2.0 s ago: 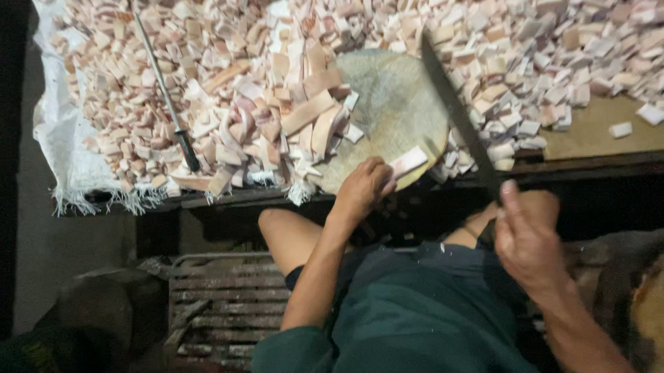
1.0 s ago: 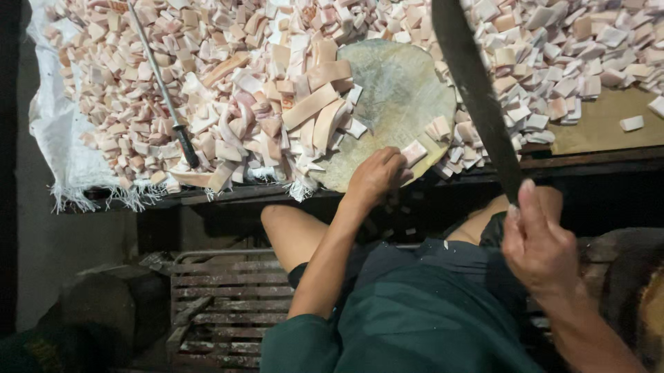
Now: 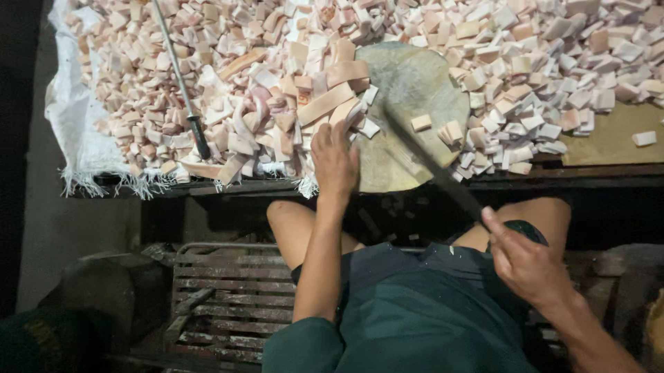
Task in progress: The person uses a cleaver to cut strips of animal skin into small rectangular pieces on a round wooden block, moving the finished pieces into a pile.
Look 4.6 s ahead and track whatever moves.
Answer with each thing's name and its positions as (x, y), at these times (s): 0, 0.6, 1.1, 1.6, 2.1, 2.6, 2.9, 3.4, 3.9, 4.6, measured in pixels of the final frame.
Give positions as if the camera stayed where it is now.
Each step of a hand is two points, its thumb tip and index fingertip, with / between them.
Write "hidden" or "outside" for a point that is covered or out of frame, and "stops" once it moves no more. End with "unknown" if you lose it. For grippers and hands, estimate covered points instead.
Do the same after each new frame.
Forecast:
long dark-bladed cleaver: (431, 161) (483, 93) (513, 95) (477, 109) (474, 108) (470, 106) (530, 103) (524, 120) (452, 120) (473, 109)
tan and white skin strip: (342, 116) (381, 120) (413, 151) (422, 149) (421, 149) (426, 140) (428, 135) (433, 126) (409, 153) (406, 155)
left hand: (356, 147)/(343, 123) (362, 138)/(365, 126) (387, 162)/(389, 154) (391, 165)/(399, 159) (394, 161)/(402, 156) (401, 156)/(400, 139) (443, 126)/(430, 93) (433, 135)/(428, 116) (398, 156)/(394, 150) (393, 157)/(388, 151)
right hand: (494, 243)/(489, 207) (511, 183)/(518, 152) (517, 218)/(522, 203) (511, 224)/(512, 202) (499, 223)/(499, 202) (515, 232)/(527, 196) (539, 223)/(557, 186) (529, 223)/(547, 191) (504, 231)/(507, 201) (514, 235)/(519, 217)

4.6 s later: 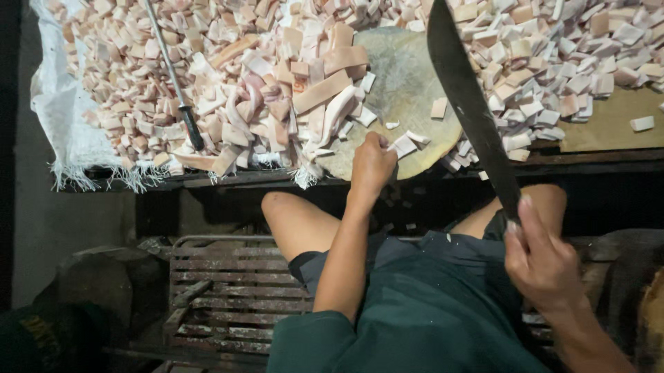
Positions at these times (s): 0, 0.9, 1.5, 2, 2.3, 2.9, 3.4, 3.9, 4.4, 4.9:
long dark-bladed cleaver: (469, 98) (470, 81) (510, 93) (528, 94) (435, 144) (461, 112) (459, 98) (439, 141) (486, 84) (496, 94)
long flat tan skin strip: (322, 91) (320, 91) (334, 90) (415, 149) (411, 158) (410, 157) (409, 153) hidden hidden hidden
wide tan skin strip: (344, 58) (344, 58) (344, 58) (344, 58) (344, 58) (344, 58) (344, 58) (344, 58) (348, 50) (429, 126)
left hand: (389, 149)/(383, 143) (315, 125)/(307, 99) (323, 108)/(318, 104) (401, 162)/(387, 154) (399, 174)/(388, 166) (404, 170)/(394, 166) (409, 169)/(397, 161) (346, 107)/(345, 87) (337, 67)/(330, 57) (397, 124)/(395, 113)
right hand: (511, 226)/(516, 208) (508, 183)/(516, 136) (524, 196)/(538, 163) (536, 215)/(550, 191) (493, 230)/(487, 195) (507, 219)/(506, 194) (502, 222)/(503, 201) (499, 237)/(498, 201) (523, 179)/(528, 146) (513, 203)/(528, 170)

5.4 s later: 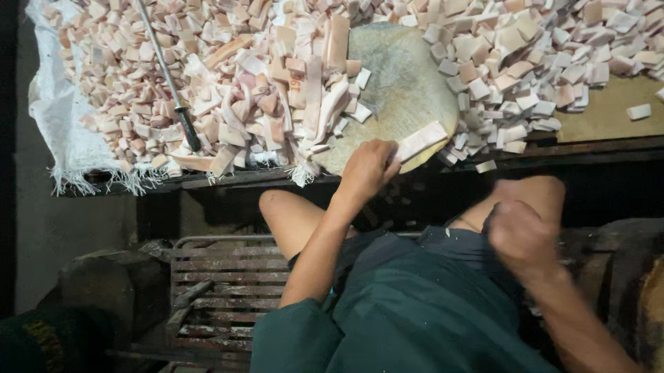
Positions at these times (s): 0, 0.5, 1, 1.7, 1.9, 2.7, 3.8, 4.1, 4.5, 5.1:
long dark-bladed cleaver: hidden hidden hidden (418, 120) (420, 148) (447, 93) (454, 108) (467, 104) (475, 90) (499, 87)
wide tan skin strip: (419, 141) (413, 140) (408, 138) (398, 146) hidden hidden hidden hidden hidden hidden
thick tan skin strip: (336, 42) (336, 42) (336, 42) (336, 42) (336, 42) (330, 18) (314, 83) (278, 53) (428, 140) (418, 142)
left hand: (398, 163)/(391, 152) (399, 164)/(392, 154) (404, 156)/(393, 149) (401, 160)/(388, 147) (347, 107)/(331, 96) (335, 42)/(314, 17) (312, 95)/(304, 81) (285, 77)/(289, 75) (414, 155)/(416, 131) (416, 155)/(406, 128)
right hand: (506, 210)/(510, 179) (497, 208)/(495, 190) (482, 208)/(477, 185) (482, 212)/(477, 176) (489, 227)/(484, 192) (501, 174)/(495, 142) (488, 194)/(494, 162) (493, 195)/(503, 162) (509, 200)/(524, 168) (524, 206)/(538, 176)

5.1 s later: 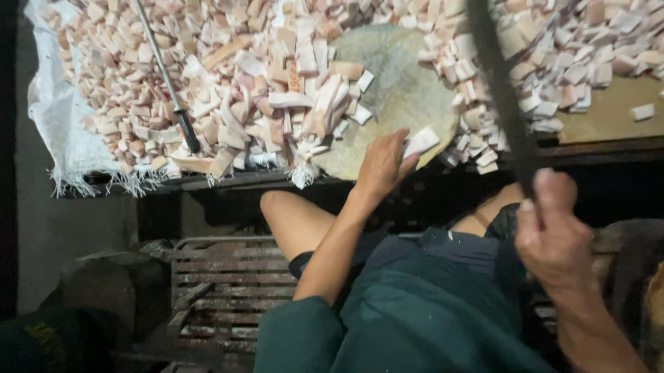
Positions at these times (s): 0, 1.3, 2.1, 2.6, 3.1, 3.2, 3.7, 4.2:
long dark-bladed cleaver: (500, 88) (413, 129) (438, 112) (471, 61) (502, 79) (529, 80) (429, 119) (435, 118)
thick tan skin strip: (419, 143) (409, 141) (401, 149) hidden hidden hidden hidden hidden
narrow whitish skin strip: hidden (327, 98) (327, 98) (331, 90) (351, 82) (401, 100) (405, 139) (407, 138)
left hand: (417, 156)/(407, 129) (415, 160)/(398, 148) (395, 155)/(383, 139) (336, 112)/(319, 89) (349, 115)/(350, 94) (380, 131)/(387, 102) (386, 157)/(387, 143) (381, 161)/(392, 149)
right hand: (527, 208)/(541, 178) (481, 208)/(472, 175) (496, 214)/(494, 180) (515, 152)/(517, 124) (514, 181)/(525, 146) (526, 180)/(551, 144) (483, 206)/(484, 175) (499, 211)/(493, 179)

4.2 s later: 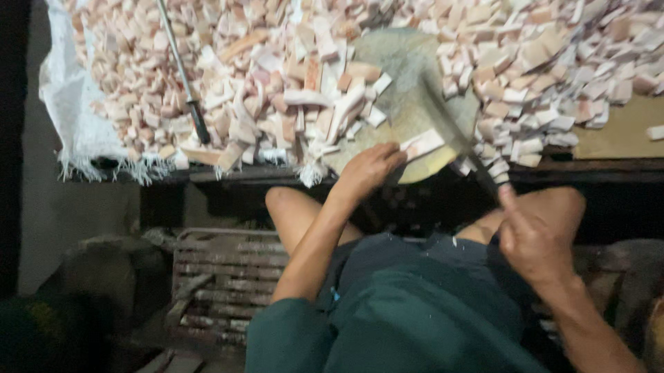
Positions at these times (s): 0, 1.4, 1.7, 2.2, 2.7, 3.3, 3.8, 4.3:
long dark-bladed cleaver: (451, 126) (429, 127) (427, 162) (472, 103) (481, 118) (470, 126) (464, 112) (472, 99)
pointed white skin strip: (347, 108) (347, 108) (354, 97) (342, 100) (413, 155) stops
left hand: (393, 166)/(405, 155) (411, 155)/(412, 148) (361, 126)/(354, 105) (355, 96)/(355, 83) (381, 180)/(410, 159) (392, 180)/(391, 160) (393, 174)/(388, 157) (402, 169)/(394, 158)
right hand: (509, 224)/(506, 192) (491, 222)/(487, 191) (496, 240)/(493, 205) (512, 188)/(514, 165) (511, 210)/(522, 182) (517, 228)/(514, 194) (514, 220)/(511, 200) (507, 223)/(514, 198)

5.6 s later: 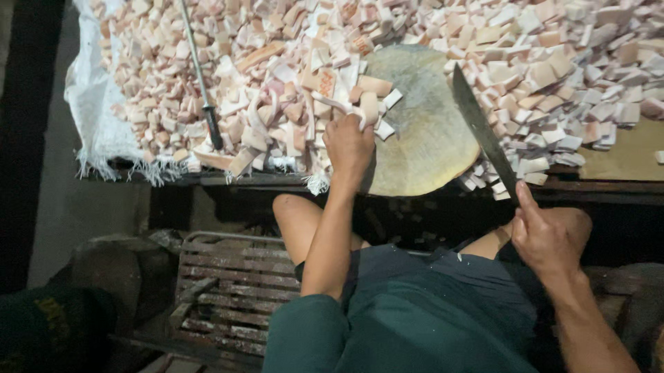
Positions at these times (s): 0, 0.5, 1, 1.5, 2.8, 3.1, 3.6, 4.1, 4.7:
long dark-bladed cleaver: (480, 126) (476, 134) (444, 158) (435, 157) (514, 109) (431, 145) (454, 135) (514, 87) (576, 113)
slim pale pink skin strip: (334, 104) (435, 171) (433, 178) (427, 175) (416, 163) (411, 163) hidden hidden hidden
long pinkish skin strip: hidden (344, 104) (344, 104) (344, 104) (344, 104) (344, 104) (344, 95) (375, 121) (437, 161)
left hand: (371, 125)/(358, 120) (406, 182)/(420, 164) (424, 199)/(412, 180) (416, 195)/(410, 181) (417, 181)/(404, 165) (413, 186)/(403, 166) (349, 134)/(332, 113) (365, 125)/(371, 118) (403, 184)/(397, 174)
right hand: (518, 210)/(514, 188) (512, 231)/(524, 198) (498, 249)/(497, 214) (491, 250)/(486, 215) (520, 236)/(523, 226) (490, 238)/(486, 203) (510, 206)/(500, 185) (533, 182)/(545, 149) (547, 229)/(555, 218)

